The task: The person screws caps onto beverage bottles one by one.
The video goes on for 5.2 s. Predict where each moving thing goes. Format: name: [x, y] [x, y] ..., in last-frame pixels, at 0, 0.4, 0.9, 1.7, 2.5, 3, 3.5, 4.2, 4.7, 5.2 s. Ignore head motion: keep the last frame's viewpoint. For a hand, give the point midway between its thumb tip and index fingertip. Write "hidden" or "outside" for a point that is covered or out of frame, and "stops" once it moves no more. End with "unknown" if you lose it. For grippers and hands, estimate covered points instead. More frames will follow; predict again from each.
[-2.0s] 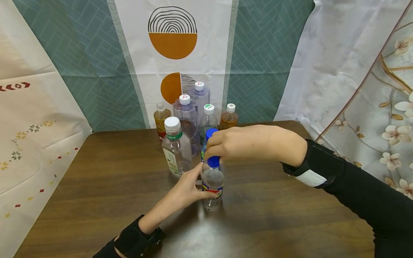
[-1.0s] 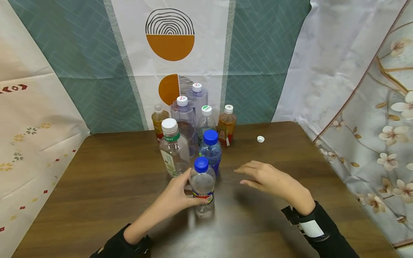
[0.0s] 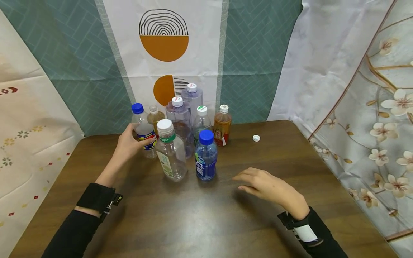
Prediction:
blue Pepsi bottle cap: [137, 108] [146, 111] stops
tea bottle with gold and red label: [156, 120] [156, 120] [156, 120] [156, 120] [155, 118] [125, 128] [111, 151] [166, 189] [200, 189] [197, 186]
left hand: [144, 133] [151, 135] [143, 140] [142, 122] [155, 121] [124, 120] [110, 142] [169, 178] [202, 182] [200, 180]
right hand: [235, 184] [233, 186] [233, 185] [232, 177] [233, 178] [233, 178] [233, 179] [235, 178] [236, 176] [243, 152]

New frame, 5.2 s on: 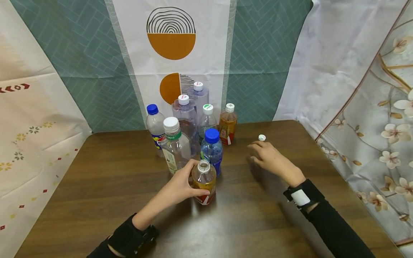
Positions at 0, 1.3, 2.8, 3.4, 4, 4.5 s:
white bottle cap: [262, 138] [254, 130] [201, 163] stops
right hand: [249, 152] [250, 130] [202, 169] [202, 169] [201, 170] [197, 169]

